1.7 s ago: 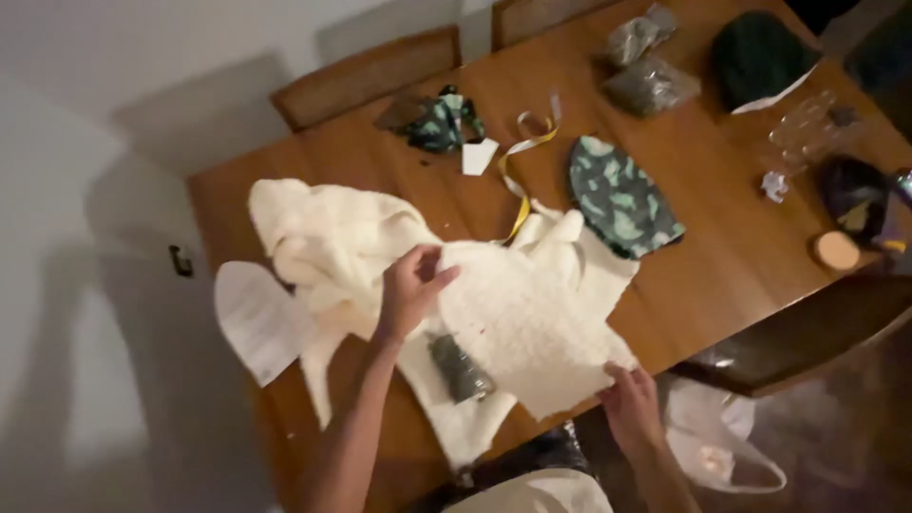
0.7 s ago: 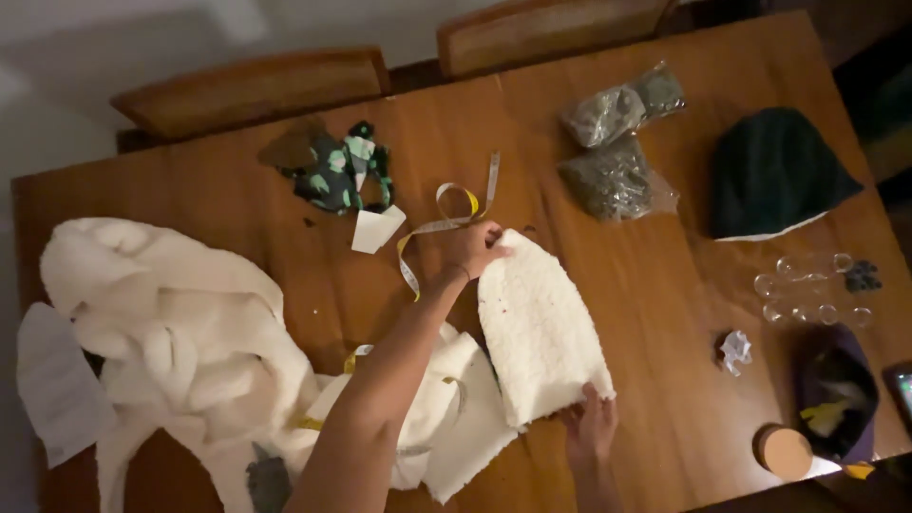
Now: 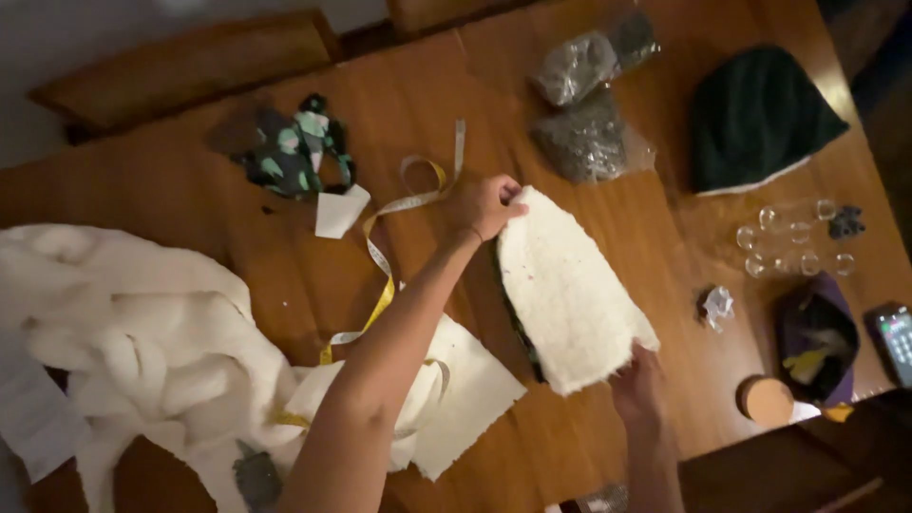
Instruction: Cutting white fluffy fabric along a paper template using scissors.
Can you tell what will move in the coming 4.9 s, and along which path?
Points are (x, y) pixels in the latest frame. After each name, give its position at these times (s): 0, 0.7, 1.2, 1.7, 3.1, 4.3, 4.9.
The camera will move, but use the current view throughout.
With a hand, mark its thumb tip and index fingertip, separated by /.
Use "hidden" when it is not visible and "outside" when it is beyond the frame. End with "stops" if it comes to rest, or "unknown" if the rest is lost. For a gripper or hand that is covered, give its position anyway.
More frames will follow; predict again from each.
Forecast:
dome-shaped white fleece panel: (567, 295) (573, 291) (572, 291) (578, 298) (575, 281) (533, 320) (533, 320)
left hand: (527, 207)/(520, 192) (528, 212)/(518, 200) (529, 210)/(519, 198) (544, 239)/(544, 223) (566, 275)/(582, 226) outside/(329, 512) outside
right hand: (636, 345)/(629, 333) (601, 339)/(623, 321) (600, 344)/(620, 333) (615, 341)/(616, 345) (538, 312)/(586, 269) (435, 397)/(473, 347) (265, 495)/(296, 439)

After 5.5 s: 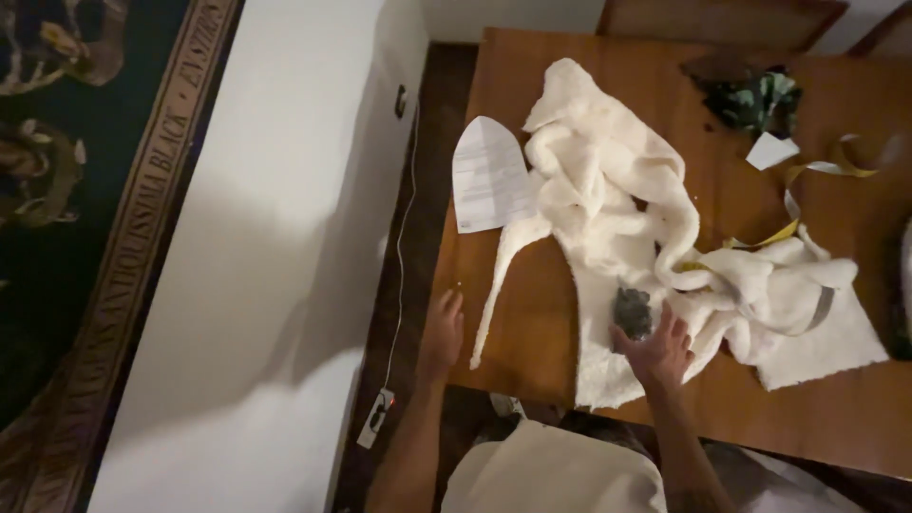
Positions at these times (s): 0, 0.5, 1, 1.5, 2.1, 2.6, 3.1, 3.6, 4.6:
large white fluffy fabric: (613, 221) (613, 221) (613, 221) (613, 221) (613, 221) (624, 250) stops
paper template: (490, 177) (490, 177) (490, 177) (490, 177) (490, 177) (490, 177) (490, 177) (490, 177) (494, 195)
small plastic bag of dark pieces: (631, 316) (631, 316) (631, 316) (631, 316) (631, 316) (636, 341) (649, 351) (695, 354) (732, 383)
gold-handled scissors: hidden hidden hidden (672, 362) (672, 362) hidden hidden hidden (709, 373)
left hand: (460, 315)/(458, 295) (482, 299)/(480, 301) (693, 360)/(687, 352) (646, 374)/(634, 363) (625, 381)/(607, 347) (603, 399)/(607, 336) (569, 351)/(562, 317) (543, 314)/(528, 307) (509, 257)/(500, 216)
right hand: (613, 331)/(671, 300) (650, 389)/(678, 377) (686, 360)/(664, 359) (807, 184)/(797, 188) (710, 297)/(709, 288) (625, 361)/(665, 310) (643, 374)/(667, 324) (697, 376)/(716, 323) (734, 379)/(771, 344)

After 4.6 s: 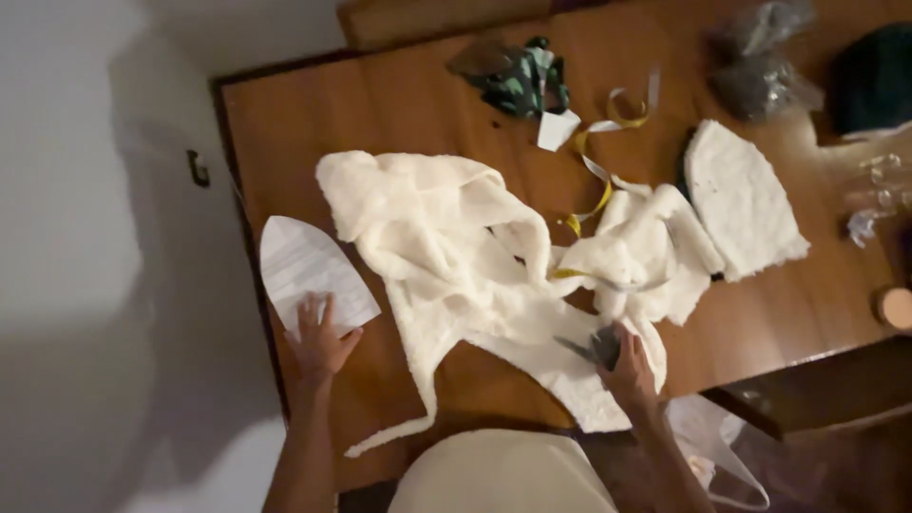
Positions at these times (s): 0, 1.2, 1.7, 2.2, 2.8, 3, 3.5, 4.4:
large white fluffy fabric: (470, 271) (469, 264) (469, 264) (469, 264) (456, 263) (456, 266) (449, 286) (472, 341)
paper template: (314, 278) (259, 170) (259, 106) (278, 112) (293, 124) stops
small plastic bag of dark pieces: (607, 346) (767, 321) stops
left hand: (361, 331)/(332, 294) (313, 224)/(302, 199) (319, 163)/(303, 132) (311, 159)/(303, 137) (343, 209)/(312, 181) (276, 229)/(263, 225) (342, 340)/(315, 308) (416, 425)/(410, 403)
right hand: (600, 367)/(617, 323) (674, 344)/(700, 311) unknown

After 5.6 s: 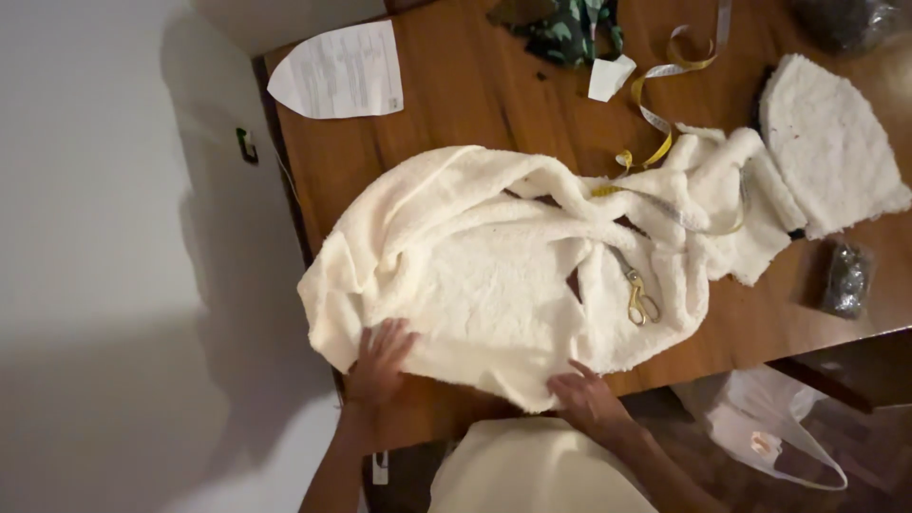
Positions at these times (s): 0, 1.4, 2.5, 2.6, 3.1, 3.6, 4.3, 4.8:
large white fluffy fabric: (499, 278) (527, 249) (486, 255) (487, 261) (480, 267) (488, 261) stops
left hand: (409, 369)/(413, 336) (438, 227)/(437, 213) (527, 372)/(520, 353) (528, 381)/(520, 361) (473, 405)/(469, 404) (461, 339)/(461, 343) (485, 341)/(461, 343) (487, 325)/(482, 332)
right hand: (563, 406)/(552, 385) (602, 275)/(628, 244) (572, 299)/(580, 278) (560, 291)/(571, 269) (543, 318)/(556, 299) (530, 308)/(541, 286) (545, 288)/(555, 270) (562, 264)/(568, 250)

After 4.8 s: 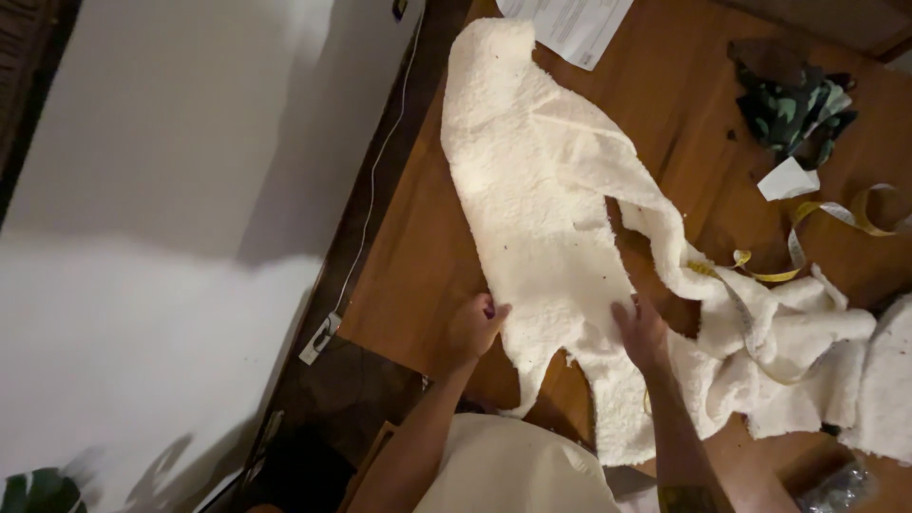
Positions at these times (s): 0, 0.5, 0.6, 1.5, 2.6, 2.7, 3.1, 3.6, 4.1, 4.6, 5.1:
large white fluffy fabric: (546, 245) (549, 238) (547, 239) (550, 222) (557, 219) (553, 219) (568, 237) (566, 205) stops
paper template: (576, 26) (576, 26) (576, 26) (576, 26) (576, 26) (576, 26) (576, 26) (576, 26) (576, 26) outside outside
left hand: (510, 308)/(499, 309) (503, 299)/(483, 287) (497, 295)/(482, 285) (500, 233)/(474, 221) (544, 253)/(534, 194) (552, 252)/(545, 198) (566, 257)/(572, 214) (585, 282)/(585, 236) (528, 242)/(504, 207) (523, 247)/(485, 214) (521, 254)/(489, 216)
right hand: (614, 305)/(628, 296) (609, 277)/(635, 258) (595, 246)/(611, 231) (567, 130)/(576, 127) (530, 298)/(557, 245) (527, 304)/(556, 249) (639, 333)/(666, 313) (872, 433)/(874, 437) (757, 164)/(764, 160) outside (716, 20)/(726, 3)

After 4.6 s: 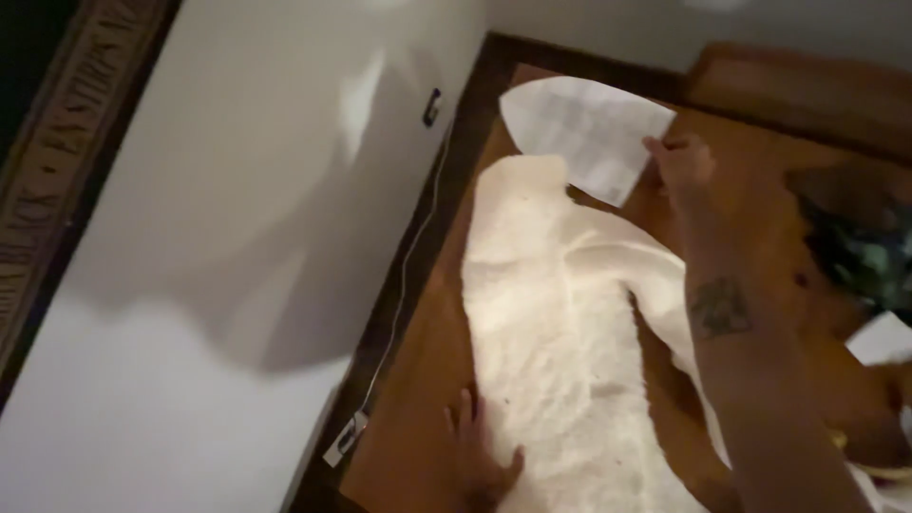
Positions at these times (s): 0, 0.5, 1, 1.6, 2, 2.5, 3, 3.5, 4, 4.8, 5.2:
large white fluffy fabric: (563, 378) (563, 378) (563, 378) (563, 378) (563, 378) (563, 378) (563, 378) (570, 377) (579, 382) (580, 365) (585, 361)
paper template: (591, 134) (725, 155) (559, 397) (542, 396) (546, 390) (543, 387) stops
left hand: (516, 435)/(476, 391) (513, 448)/(478, 399) (493, 443)/(491, 421) (500, 451)/(488, 422) (497, 444)/(481, 431) (497, 446)/(482, 431) (495, 446)/(482, 432) (501, 443)/(490, 430) (536, 325)/(552, 313) (563, 279)/(575, 274) (551, 341)/(555, 306)
right hand: (645, 142)/(665, 144) (746, 225)/(757, 207) (567, 478)/(573, 462) (599, 468)/(615, 453) (599, 464)/(616, 454) (614, 453)/(637, 444) (639, 435)/(659, 437) (630, 437)/(648, 441) (608, 414)/(639, 390) (633, 419)/(652, 406) (630, 429)/(664, 390)

